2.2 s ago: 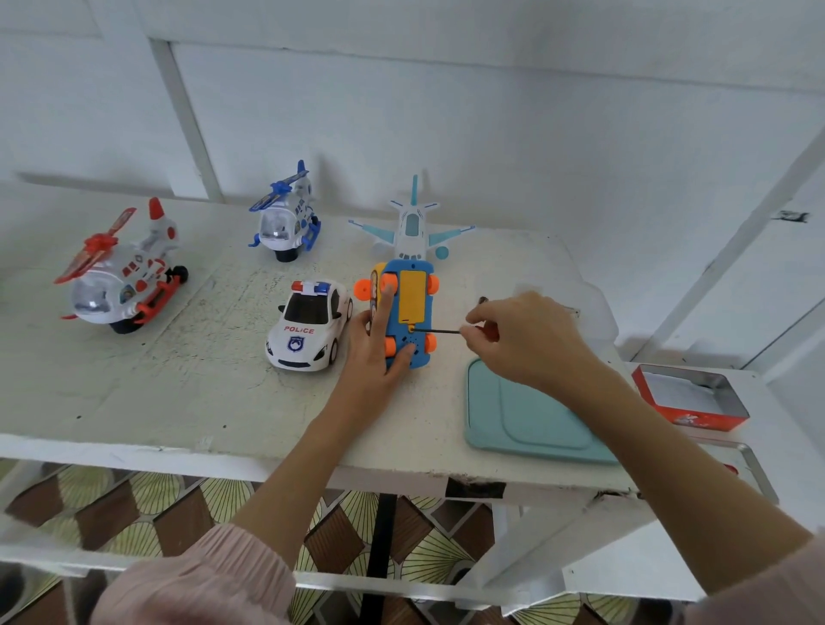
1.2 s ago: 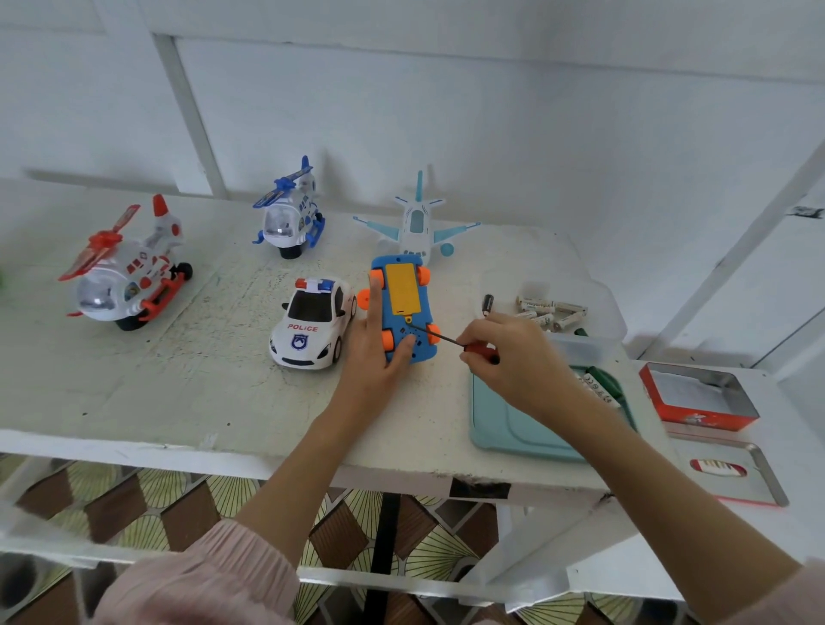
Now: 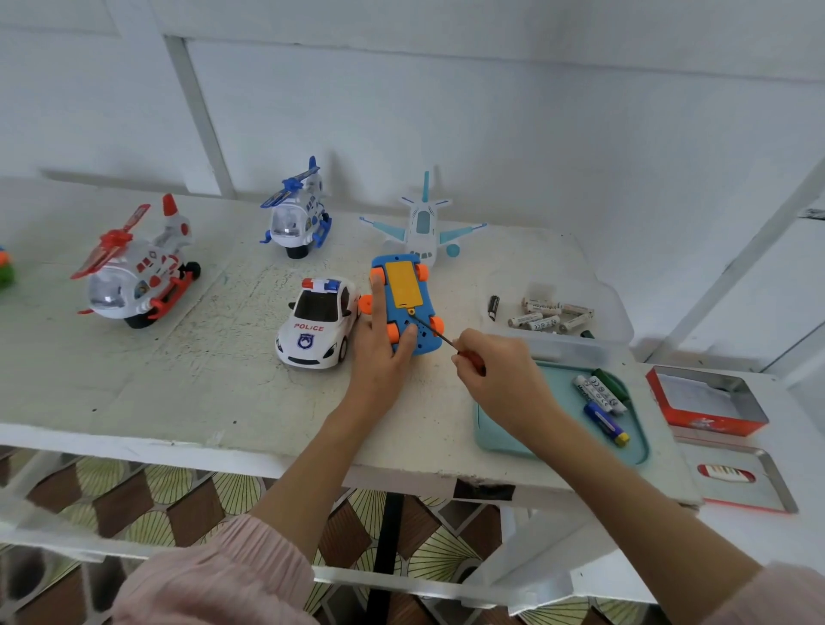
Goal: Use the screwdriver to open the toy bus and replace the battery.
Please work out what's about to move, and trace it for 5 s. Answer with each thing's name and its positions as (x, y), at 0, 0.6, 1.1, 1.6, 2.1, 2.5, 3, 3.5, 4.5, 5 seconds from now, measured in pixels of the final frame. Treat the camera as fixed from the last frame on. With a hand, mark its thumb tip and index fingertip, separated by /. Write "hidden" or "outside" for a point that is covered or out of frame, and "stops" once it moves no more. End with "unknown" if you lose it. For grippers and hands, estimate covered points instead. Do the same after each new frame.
yellow and blue toy bus: (405, 304) (406, 301) (403, 299) (407, 299) (405, 297) (416, 302) (416, 301) (407, 263) (470, 256) (511, 240)
red-handled screwdriver: (458, 348) (451, 344) (447, 341) (471, 334) (462, 322) (465, 314) (474, 309) (498, 364) (561, 247) (599, 240)
yellow battery cover: (404, 285) (405, 281) (401, 279) (405, 278) (401, 274) (415, 278) (433, 281) (455, 354) (419, 376) (419, 376)
black battery: hidden hidden hidden hidden hidden hidden hidden (413, 246) (488, 244) (532, 229)
silver-white battery: hidden hidden hidden hidden hidden hidden (414, 279) (403, 242) (476, 239) (521, 223)
left hand: (416, 319)/(374, 272) (410, 311)/(376, 267) (406, 308)/(373, 269) (407, 310)/(377, 267) (406, 305)/(376, 264) (414, 307)/(387, 263) (415, 309)/(396, 256) (414, 270)/(387, 214) (455, 273)/(461, 212) (499, 252)/(518, 191)
right hand: (460, 350)/(466, 360) (453, 353)/(459, 360) (449, 349)/(456, 359) (463, 330)/(464, 333) (457, 321)/(458, 322) (455, 311)/(448, 279) (470, 301)/(437, 278) (490, 357)/(454, 348) (561, 250)/(558, 255) (605, 236)/(602, 235)

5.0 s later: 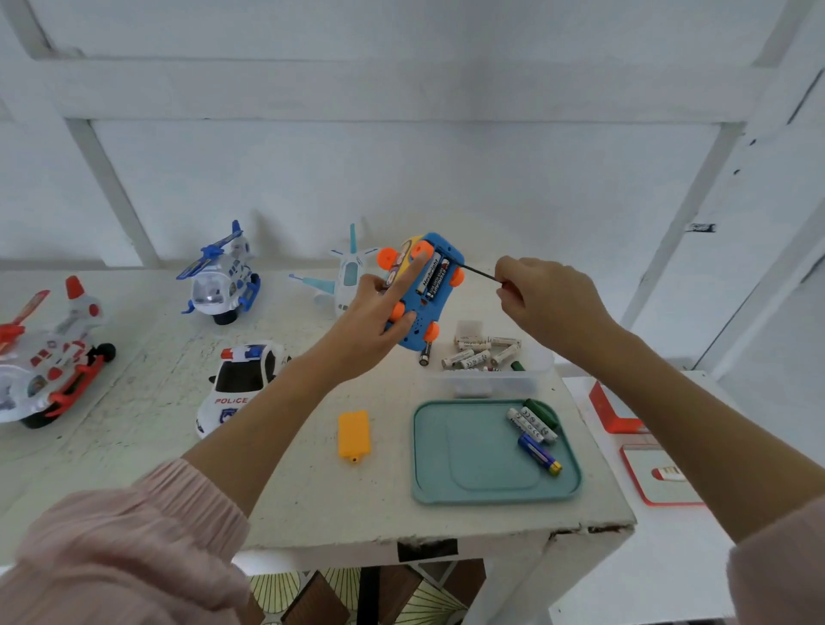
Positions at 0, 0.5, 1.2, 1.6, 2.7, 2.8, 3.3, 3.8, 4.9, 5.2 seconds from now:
yellow and blue toy bus: (421, 290) (458, 277) (462, 274) (460, 259) (469, 271) (473, 272) (477, 277) (469, 272) (279, 295) (284, 298)
red-handled screwdriver: (501, 281) (547, 269) (529, 281) (514, 276) (554, 255) (554, 254) (562, 263) (557, 278) (328, 410) (327, 410)
black battery: (438, 278) (471, 277) (468, 363) stops
silver-white battery: (428, 273) (467, 267) (471, 262) (463, 241) (477, 263) (481, 264) (488, 278) hidden hidden hidden
left hand: (414, 301)/(419, 245) (444, 285)/(468, 236) (452, 281)/(471, 235) (453, 265)/(453, 215) (453, 281)/(474, 235) (458, 282)/(479, 236) (462, 288)/(491, 251) (456, 278)/(474, 238) (284, 313)/(242, 268) (292, 320)/(250, 270)
right hand: (506, 277)/(504, 276) (542, 276)/(547, 278) (510, 293)/(516, 292) (495, 289)/(502, 292) (537, 262)/(545, 265) (536, 261)/(546, 264) (546, 273)/(557, 279) (544, 289)/(557, 294) (367, 395)/(359, 390) (368, 390)/(365, 380)

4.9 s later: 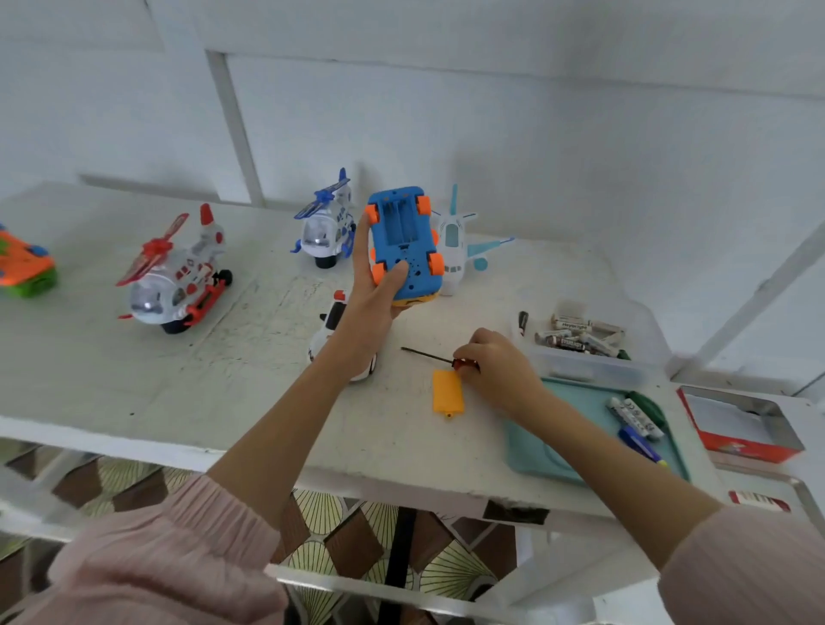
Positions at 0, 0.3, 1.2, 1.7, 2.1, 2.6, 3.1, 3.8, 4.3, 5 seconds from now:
yellow and blue toy bus: (405, 245) (412, 247) (536, 264) (547, 280) (534, 285) (538, 296) (558, 291) (553, 295) (555, 295) (558, 306)
red-handled screwdriver: (455, 362) (455, 363) (514, 370) stops
blue and yellow battery: (642, 446) (642, 446) (639, 443) (647, 358) (575, 266) (555, 256) (569, 271) stops
white battery with black lettering: (629, 416) (629, 416) (629, 416) (629, 416) (629, 416) (629, 416) (629, 416) (618, 414) (618, 383) (566, 277)
left hand: (411, 262)/(370, 213) (419, 271)/(381, 215) (532, 289)/(496, 217) (542, 304)/(520, 224) (532, 311)/(510, 229) (537, 319)/(512, 237) (561, 315)/(539, 229) (549, 317)/(531, 244) (553, 319)/(536, 245) (559, 337)/(541, 248)
right hand: (463, 357)/(453, 350) (466, 353)/(461, 343) (632, 443)/(618, 419) (645, 373)/(631, 340) (581, 266)/(572, 255) (551, 255)/(567, 240) (575, 254)/(576, 268) (617, 424)/(604, 386) (616, 381)/(619, 367) (571, 278)/(577, 280)

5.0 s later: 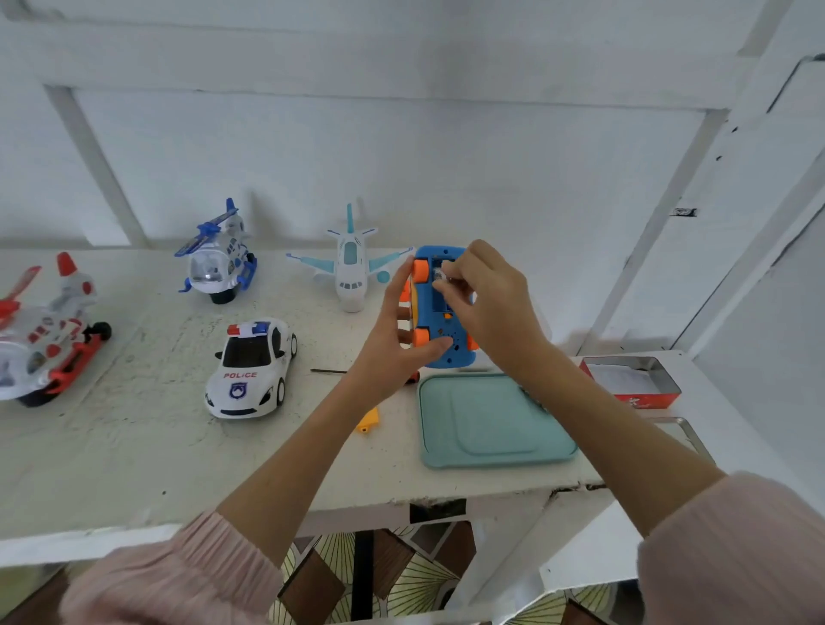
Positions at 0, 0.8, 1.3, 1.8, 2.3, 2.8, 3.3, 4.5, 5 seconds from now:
yellow and blue toy bus: (441, 307) (439, 303) (430, 303) (310, 273) (309, 293) (348, 336) (356, 359) stops
yellow battery cover: (369, 419) (369, 419) (369, 419) (369, 419) (354, 410) (435, 322) (356, 343) (347, 335) (346, 338)
blue and yellow battery: (448, 276) (448, 273) (440, 276) (313, 251) (312, 270) (351, 313) hidden hidden hidden
white battery with black lettering: (442, 280) (434, 284) (424, 281) (288, 256) (280, 278) (329, 320) hidden hidden hidden
left hand: (448, 335)/(415, 256) (443, 332)/(410, 254) (436, 332)/(405, 251) (321, 304)/(269, 234) (321, 322)/(267, 257) (358, 362)/(309, 293) (359, 384)/(318, 323) stops
right hand: (447, 279)/(452, 281) (437, 298)/(439, 279) (426, 296)/(431, 280) (389, 347)/(390, 346) (348, 417)/(348, 388) (444, 340)/(432, 314) (371, 366)/(362, 336) (363, 349)/(353, 326) (361, 355)/(353, 330)

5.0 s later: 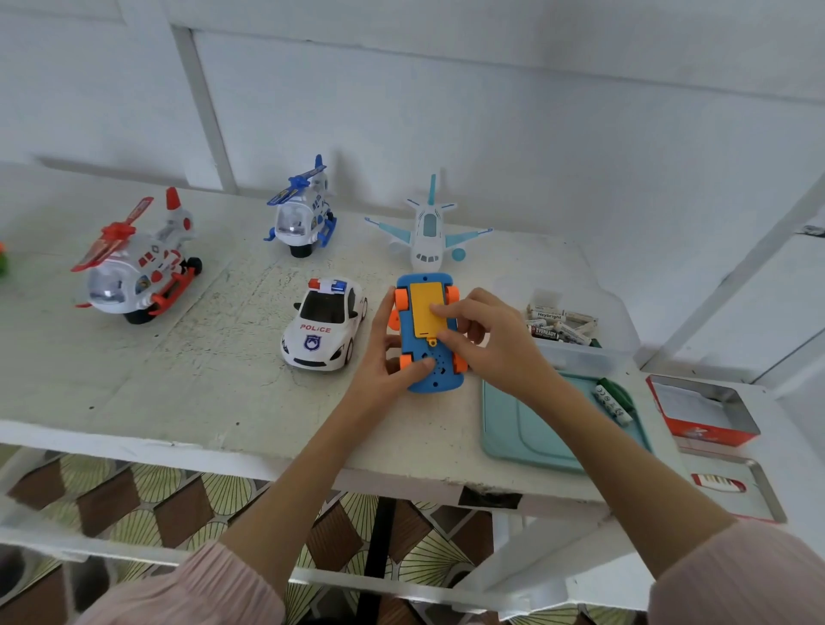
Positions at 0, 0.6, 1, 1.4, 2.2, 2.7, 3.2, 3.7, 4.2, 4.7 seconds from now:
yellow and blue toy bus: (428, 332) (430, 332) (404, 296) (377, 280) (419, 308) (422, 316) (427, 320) stops
red-handled screwdriver: (467, 358) (467, 358) (467, 358) (436, 351) (528, 332) (513, 349) stops
yellow battery cover: (428, 309) (430, 310) (402, 274) (375, 256) (423, 287) (429, 297) (436, 302) (444, 307) stops
left hand: (429, 356)/(400, 295) (433, 359)/(405, 295) (411, 323)/(366, 255) (388, 308)/(345, 242) (427, 331)/(392, 267) (429, 339)/(403, 280) (434, 346)/(403, 280) stops
right hand: (437, 329)/(433, 302) (431, 331)/(432, 305) (488, 295)/(474, 279) (449, 346)/(425, 323) (509, 337)/(515, 332) (500, 353)/(502, 349) (505, 348)/(507, 350) (493, 330)/(515, 339) (488, 353)/(516, 334) (486, 357)/(512, 335)

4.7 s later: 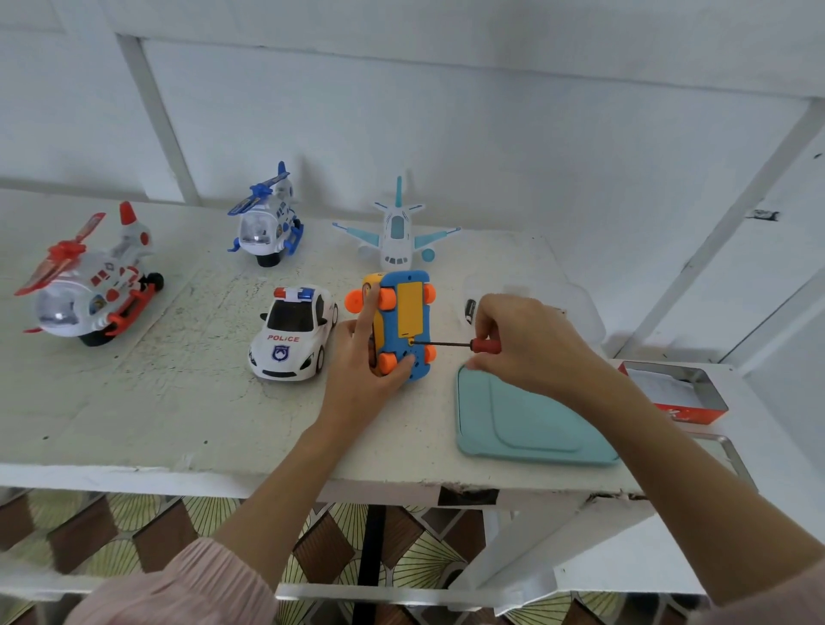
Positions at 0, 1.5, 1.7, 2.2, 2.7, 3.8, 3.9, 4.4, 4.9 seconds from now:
yellow and blue toy bus: (401, 325) (396, 322) (397, 323) (400, 323) (340, 235) (142, 180) (90, 172) outside (16, 165)
red-handled screwdriver: (472, 344) (464, 344) (470, 344) (476, 352) (453, 335) (375, 377) (375, 377) hidden hidden
yellow battery cover: (410, 309) (404, 307) (405, 308) (408, 306) (342, 209) (145, 153) (110, 158) hidden hidden
left hand: (411, 350)/(368, 284) (411, 350)/(365, 284) (411, 350)/(366, 286) (414, 348)/(366, 281) (355, 269)/(298, 191) (178, 228)/(76, 121) (126, 217)/(11, 97) outside (23, 194)/outside
right hand: (455, 356)/(479, 333) (448, 341)/(481, 347) (450, 359)/(474, 337) (466, 336)/(484, 368) (459, 338)/(452, 335) (115, 111)/(133, 70) (31, 92)/(74, 92) outside (20, 105)/(45, 141)

